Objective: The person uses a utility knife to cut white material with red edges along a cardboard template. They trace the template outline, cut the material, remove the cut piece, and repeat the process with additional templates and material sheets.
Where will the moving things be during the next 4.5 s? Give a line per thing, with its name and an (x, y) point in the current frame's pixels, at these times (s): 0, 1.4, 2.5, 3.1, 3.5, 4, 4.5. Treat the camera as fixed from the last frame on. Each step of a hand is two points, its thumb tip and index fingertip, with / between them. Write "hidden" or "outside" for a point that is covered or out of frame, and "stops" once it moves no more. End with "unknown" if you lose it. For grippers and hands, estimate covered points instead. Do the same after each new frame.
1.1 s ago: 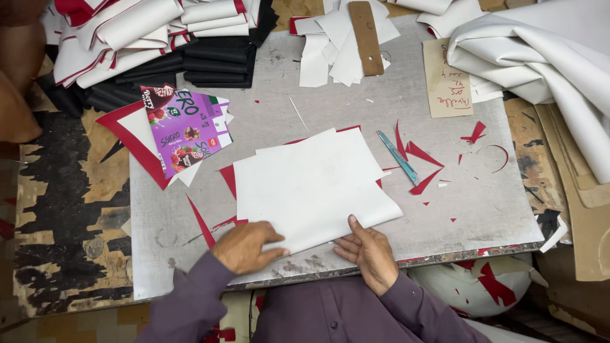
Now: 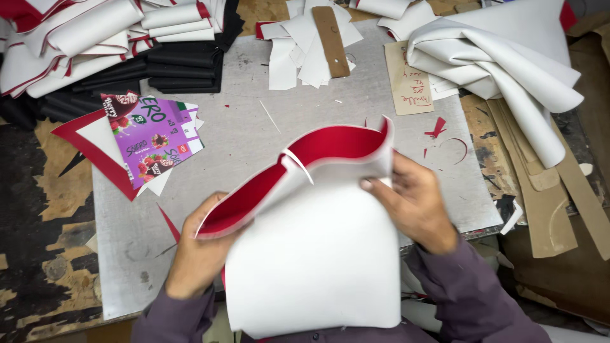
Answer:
folded white sheet with red backing: (310, 233) (286, 204) stops
cardboard template with red writing: (408, 78) (408, 78) (399, 75) (393, 77) (387, 65) (264, 166) (261, 169)
large crumpled white material: (496, 67) (511, 38) (431, 120) stops
left hand: (248, 223)/(245, 207) (302, 223)/(273, 182) (306, 221)/(273, 182) (271, 219)/(248, 180) (271, 222)/(252, 178) (254, 214)/(227, 176) (242, 201)/(235, 184)
right hand: (370, 190)/(366, 172) (462, 60)/(446, 22) (374, 114)/(400, 103) (372, 109)/(424, 91) (391, 95)/(419, 82) (293, 160)/(288, 144) (294, 195)/(293, 162)

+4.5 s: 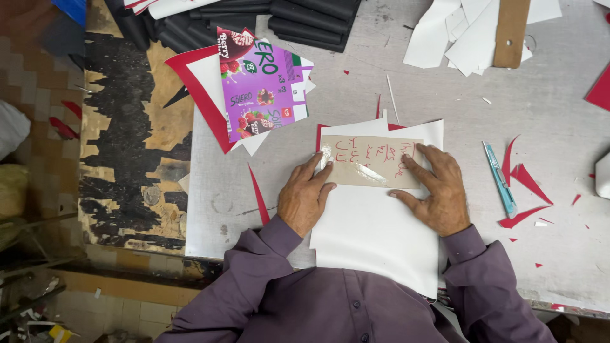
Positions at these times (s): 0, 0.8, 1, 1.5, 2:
left hand: (334, 186)/(330, 164) (332, 182)/(331, 161) (353, 186)/(368, 164) (367, 182)/(378, 171) (366, 181)/(376, 171)
right hand: (392, 197)/(405, 161) (393, 185)/(408, 156) (394, 184)/(409, 155) outside outside

